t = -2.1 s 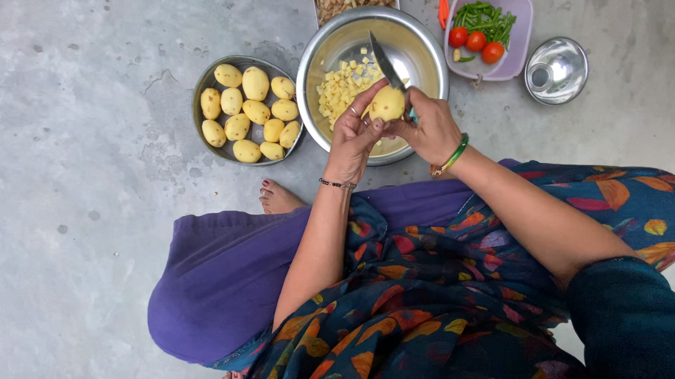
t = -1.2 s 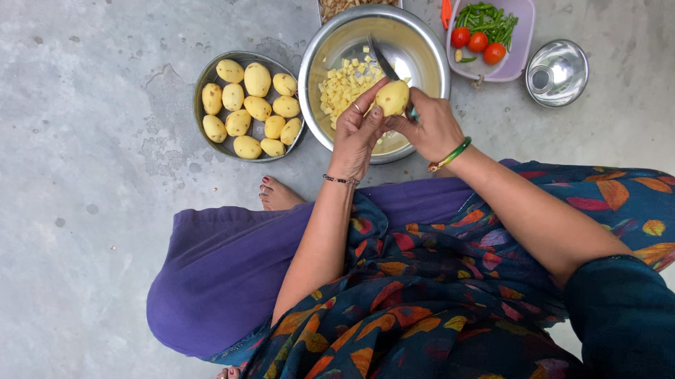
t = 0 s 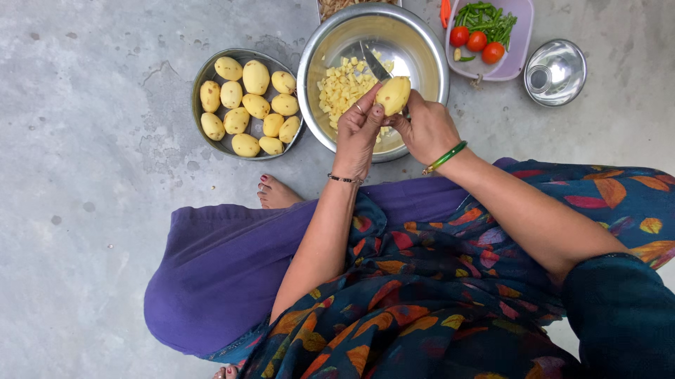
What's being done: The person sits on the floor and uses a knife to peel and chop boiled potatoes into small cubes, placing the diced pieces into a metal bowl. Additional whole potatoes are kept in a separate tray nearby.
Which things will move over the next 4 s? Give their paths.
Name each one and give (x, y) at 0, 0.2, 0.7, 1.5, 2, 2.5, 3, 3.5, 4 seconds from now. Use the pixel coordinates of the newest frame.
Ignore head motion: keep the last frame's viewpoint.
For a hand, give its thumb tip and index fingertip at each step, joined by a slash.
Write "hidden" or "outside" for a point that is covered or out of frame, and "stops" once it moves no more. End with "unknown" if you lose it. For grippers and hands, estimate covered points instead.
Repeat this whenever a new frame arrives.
knife with teal handle: (382, 73) (369, 81) (369, 80) (393, 84) (387, 86) (362, 89) (371, 77) (362, 88) (375, 82)
small peeled potato: (392, 96) (391, 92) (392, 87) (377, 104) (378, 103) (365, 109) (377, 104) (367, 110) (378, 103)
left hand: (381, 105)/(383, 83) (383, 107)/(381, 83) (382, 99)/(388, 78) (364, 104)/(377, 81) (370, 99)/(379, 87) (369, 101)/(364, 92) (368, 100)/(376, 88) (367, 100)/(368, 85) (368, 102)/(373, 88)
right hand: (384, 113)/(405, 101) (383, 113)/(399, 112) (390, 105)/(389, 124) (385, 109)/(404, 111) (378, 107)/(399, 111) (377, 104)/(390, 121) (372, 110)/(397, 111) (377, 104)/(382, 128) (372, 109)/(397, 116)

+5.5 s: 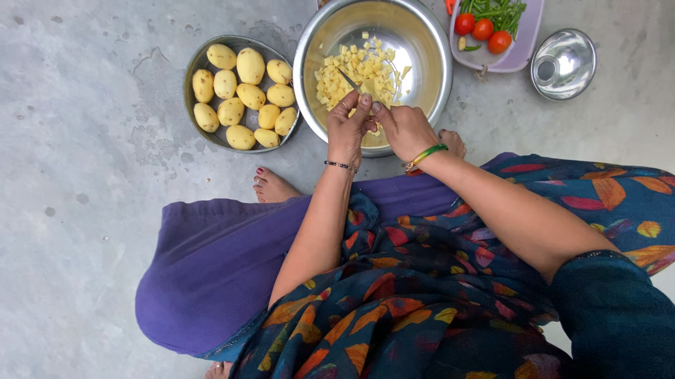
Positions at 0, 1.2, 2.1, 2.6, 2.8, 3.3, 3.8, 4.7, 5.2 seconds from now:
knife with teal handle: (354, 85) (355, 93) (368, 90) (375, 80) (376, 82) (388, 95) (373, 89) (387, 100) (389, 98)
small peeled potato: (367, 107) (375, 103) (379, 105) (379, 104) (381, 107) (375, 107) (383, 111) (393, 116) (394, 110)
left hand: (366, 98)/(366, 93) (363, 101)/(368, 102) (377, 107)/(377, 106) (372, 101)/(375, 103) (378, 105)/(379, 103) (369, 101)/(366, 98) (382, 111)/(381, 108) (388, 115)/(388, 113) (386, 115)/(385, 113)
right hand: (374, 106)/(389, 128) (374, 112)/(375, 129) (387, 107)/(390, 123) (392, 107)/(398, 121) (394, 100)/(394, 119) (396, 94)/(398, 127) (393, 107)/(393, 126) (398, 110)/(396, 126) (398, 113)/(399, 124)

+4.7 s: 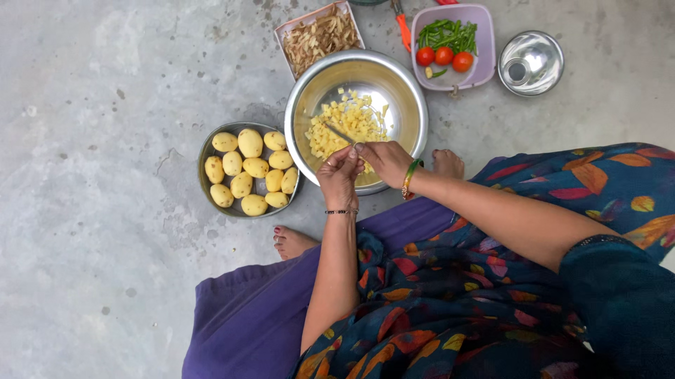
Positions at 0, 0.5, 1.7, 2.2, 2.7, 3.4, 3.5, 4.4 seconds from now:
knife with teal handle: (347, 138) (348, 136) (343, 134) (340, 134) (358, 113) (404, 113) (406, 123) (376, 61)
large steel bowl: (356, 121) (356, 121) (356, 121) (356, 121) (348, 118) (356, 113) (359, 110) (371, 95)
left hand: (353, 150)/(354, 148) (351, 150)/(351, 149) (352, 149)/(350, 145) (350, 144)/(347, 143) (318, 155)/(311, 148) (318, 157)/(309, 152) (317, 156)/(309, 153) (356, 137)/(339, 134)
right hand: (357, 145)/(364, 158) (358, 148)/(365, 156) (354, 143)/(359, 155) (354, 139)/(362, 149) (359, 134)/(377, 131) (395, 117)/(396, 118) (396, 124)/(393, 119) (383, 80)/(378, 72)

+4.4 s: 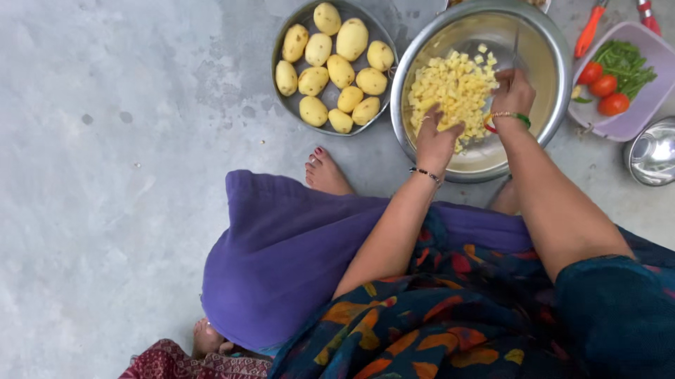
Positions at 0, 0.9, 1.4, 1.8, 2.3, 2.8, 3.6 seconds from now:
knife with teal handle: (515, 58) (351, 48) (362, 35) (353, 54) (388, 88) (475, 135) (485, 144)
large peeled potato: (351, 39) (349, 47) (345, 61) (350, 55) (382, 101) (453, 135) (475, 146)
large steel bowl: (481, 88) (483, 90) (466, 92) (474, 84) (476, 102) stops
left hand: (458, 125)/(437, 108) (418, 127)/(398, 120) (403, 121)/(382, 113) (406, 121)/(383, 113) (368, 94)/(374, 81) (431, 100)/(456, 97) (454, 110)/(472, 111)
right hand: (506, 82)/(507, 70) (368, 61)/(352, 30) (360, 69)/(360, 37) (357, 82)/(356, 43) (398, 126)/(394, 78) (455, 173)/(491, 157) (464, 179)/(500, 169)

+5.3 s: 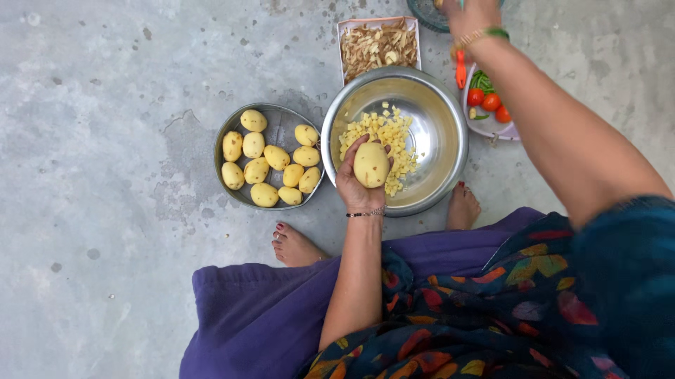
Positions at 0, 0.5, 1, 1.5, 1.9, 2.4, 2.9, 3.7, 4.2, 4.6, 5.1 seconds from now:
knife with teal handle: hidden (427, 141) (383, 150) (415, 170) (425, 166) (358, 158) (421, 172) (370, 143) (422, 171) (419, 134) (414, 147)
large peeled potato: (371, 164) (402, 172) (396, 174) (391, 168) (395, 172) (388, 167) (392, 167) stops
left hand: (349, 150)/(365, 135) (361, 150)/(404, 143) (358, 146)/(399, 148) (338, 151)/(391, 139) (341, 150)/(396, 143) (337, 149)/(377, 138) (347, 148)/(392, 134) (384, 153)/(401, 134) (379, 147)/(400, 128) (377, 148)/(396, 129) (382, 155)/(394, 141)
right hand: (441, 20)/(449, 23) (407, 205)/(437, 171) (394, 203)/(422, 188) (393, 202)/(416, 175) (398, 206)/(430, 165) (390, 194)/(409, 189) (396, 203)/(426, 175) (393, 193)/(410, 176) (394, 199)/(422, 169) (402, 203)/(436, 161) (396, 208)/(430, 171)

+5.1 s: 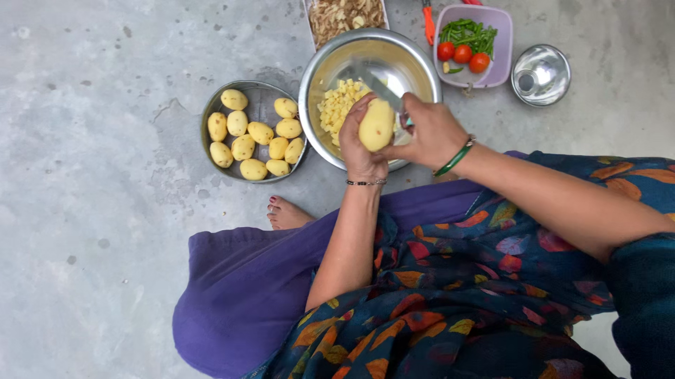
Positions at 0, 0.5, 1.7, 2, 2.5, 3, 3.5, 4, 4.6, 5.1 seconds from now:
knife with teal handle: (389, 97) (350, 121) (345, 126) (395, 137) (399, 128) (331, 124) (388, 81) (365, 100) (341, 119) (405, 111)
large peeled potato: (377, 124) (375, 116) (374, 118) (374, 117) (377, 119) (375, 120) (379, 120) (378, 121) (380, 122) (373, 143)
left hand: (361, 111)/(372, 95) (356, 104)/(368, 91) (354, 107)/(367, 94) (340, 106)/(365, 91) (354, 99)/(372, 90) (351, 97)/(371, 91) (357, 104)/(380, 81) (359, 103)/(386, 84) (358, 109)/(381, 93) (345, 133)/(367, 125)
right hand: (378, 160)/(410, 120) (372, 141)/(397, 138) (372, 146)/(390, 146) (372, 152)/(399, 135) (372, 154)/(401, 121) (372, 152)/(388, 149) (380, 159)/(414, 109) (372, 150)/(390, 132) (381, 151)/(403, 137) (396, 165)/(423, 125)

